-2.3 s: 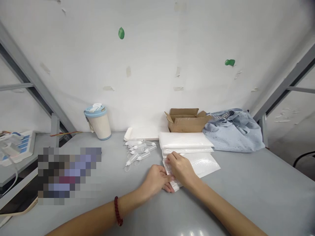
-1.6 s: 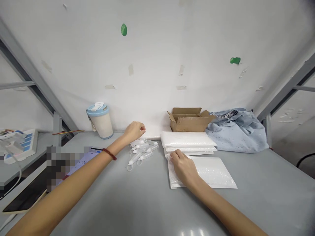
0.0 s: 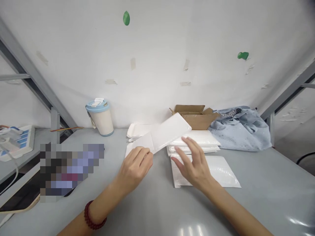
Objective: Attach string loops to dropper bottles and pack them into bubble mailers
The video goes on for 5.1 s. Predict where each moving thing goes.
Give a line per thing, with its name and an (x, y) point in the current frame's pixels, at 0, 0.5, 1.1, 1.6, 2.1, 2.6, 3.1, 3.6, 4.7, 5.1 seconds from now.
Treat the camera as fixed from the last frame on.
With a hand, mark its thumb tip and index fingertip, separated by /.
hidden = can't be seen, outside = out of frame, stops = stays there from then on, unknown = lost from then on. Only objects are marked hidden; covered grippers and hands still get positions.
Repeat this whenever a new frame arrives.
white bubble mailer: (160, 136) (174, 149) (184, 164) (183, 170) (204, 175) (198, 178) (203, 181) (202, 181) (183, 163) (191, 164)
small clear dropper bottle: hidden hidden hidden hidden hidden (145, 147) (162, 164) hidden hidden hidden
left hand: (149, 156)/(153, 159) (151, 158)/(153, 158) (152, 165)/(156, 163) (160, 164)/(151, 178) (158, 148)/(155, 144) (148, 143)/(150, 142) (161, 168)/(166, 161) (162, 164)/(166, 164) (163, 165)/(163, 159) (146, 154)/(143, 152)
right hand: (177, 156)/(174, 148) (181, 157)/(180, 166) (169, 174)/(165, 159) (165, 184)/(157, 162) (174, 171)/(170, 152) (171, 171)/(168, 152) (167, 183)/(167, 151) (175, 179)/(167, 153) (177, 171)/(173, 145) (183, 163)/(179, 147)

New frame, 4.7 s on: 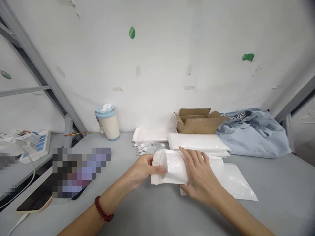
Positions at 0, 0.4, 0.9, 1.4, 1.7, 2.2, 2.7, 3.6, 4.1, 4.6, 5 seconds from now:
white bubble mailer: (188, 167) (201, 167) (200, 176) (200, 176) (199, 175) (198, 178) (195, 169) (203, 168) (203, 178) (200, 178) (197, 183)
small clear dropper bottle: hidden hidden (147, 152) (161, 159) (163, 162) hidden hidden hidden hidden hidden hidden
small clear dropper bottle: hidden hidden hidden hidden hidden hidden (143, 147) (152, 141) (165, 160) (163, 157) hidden
left hand: (167, 170)/(167, 163) (151, 157)/(148, 156) (147, 157)/(149, 147) (163, 164)/(165, 157) (162, 167)/(168, 160) (160, 172)/(165, 183) (145, 147)/(147, 146) (144, 145)/(146, 147) (174, 183)/(176, 184) (159, 159)/(161, 161) (170, 179)/(165, 184)
right hand: (183, 176)/(178, 148) (189, 168)/(184, 150) (189, 177)/(181, 150) (185, 177)/(178, 152) (186, 175)/(180, 152) (181, 178)/(175, 155) (188, 170)/(184, 148) (191, 168)/(184, 148) (185, 179)/(177, 156) (186, 179)/(177, 157) (184, 186)/(172, 160)

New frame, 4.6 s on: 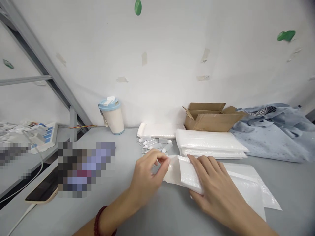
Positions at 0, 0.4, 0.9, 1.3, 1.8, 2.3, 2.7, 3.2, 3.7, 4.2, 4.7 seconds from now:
white bubble mailer: (214, 185) (211, 191) (215, 198) (201, 179) (206, 177) (218, 179) (228, 184) (245, 194) (231, 179) (227, 175) (224, 173)
left hand: (168, 160)/(169, 163) (179, 182)/(174, 188) (186, 202)/(188, 186) (175, 172)/(177, 169) (172, 170)/(174, 175) (175, 179)/(184, 166) (176, 175)/(183, 175) (196, 184)/(187, 198) (199, 189)/(193, 200) (154, 135)/(154, 138) (157, 134)/(158, 133)
right hand: (197, 183)/(187, 158) (195, 191)/(182, 162) (192, 199)/(177, 167) (196, 182)/(177, 162) (194, 178)/(179, 164) (199, 177)/(185, 165) (203, 184)/(189, 176) (203, 163)/(203, 170) (198, 154)/(198, 159) (196, 155)/(197, 159) (195, 162)/(195, 162)

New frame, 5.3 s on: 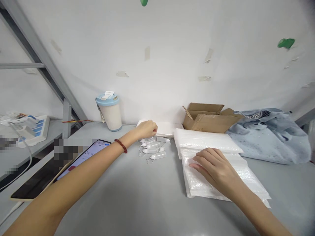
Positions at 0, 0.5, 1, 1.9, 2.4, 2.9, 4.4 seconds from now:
white bubble mailer: (161, 128) (162, 127) (161, 118) (199, 168) (210, 187) (214, 196) (211, 184)
left hand: (153, 132)/(153, 136) (154, 129)/(155, 131) (152, 118)/(154, 121) (155, 151)/(159, 150) (172, 183)/(175, 185) (171, 167)/(162, 179) (155, 150)/(155, 151)
right hand: (194, 162)/(195, 165) (191, 163)/(195, 165) (194, 157)/(193, 150) (197, 171)/(190, 175) (185, 199)/(181, 181) (184, 194)/(179, 176) (190, 177)/(185, 161)

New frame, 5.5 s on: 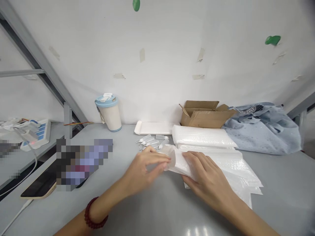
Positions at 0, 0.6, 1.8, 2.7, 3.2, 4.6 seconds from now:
white bubble mailer: (205, 173) (208, 163) (211, 173) (208, 180) (207, 178) (196, 166)
small clear dropper bottle: hidden (162, 156) (164, 167) hidden hidden hidden
left hand: (166, 161)/(172, 164) (150, 152)/(149, 158) (155, 160)/(153, 169) (168, 179)/(171, 193) (167, 187)/(183, 192) (165, 160)/(164, 185)
right hand: (189, 170)/(182, 156) (191, 161)/(191, 146) (191, 169)/(182, 157) (189, 178)/(176, 166) (189, 175)/(177, 163) (195, 170)/(179, 155)

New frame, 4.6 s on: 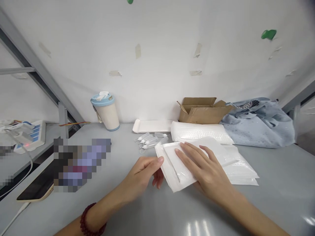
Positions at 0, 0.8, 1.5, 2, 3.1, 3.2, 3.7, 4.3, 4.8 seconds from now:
white bubble mailer: (194, 162) (208, 161) (224, 171) (242, 177) (230, 163) stops
white bubble mailer: (154, 126) (154, 126) (154, 126) (154, 126) (154, 126) (154, 126) (155, 122) (165, 128) (195, 151)
left hand: (163, 157)/(163, 182) (165, 172)/(170, 157) (170, 169)/(179, 170) (190, 155)/(190, 161) (149, 131)/(150, 126) (149, 129)/(149, 126) (132, 124)/(130, 126) (142, 139)/(144, 142) (158, 154)/(161, 150)
right hand: (194, 166)/(177, 152) (198, 169)/(182, 160) (192, 167)/(185, 164) (201, 139)/(199, 140) (198, 140)/(196, 144) (197, 140)/(196, 145) (197, 140)/(196, 145) (196, 146)/(195, 140) (192, 158)/(187, 160)

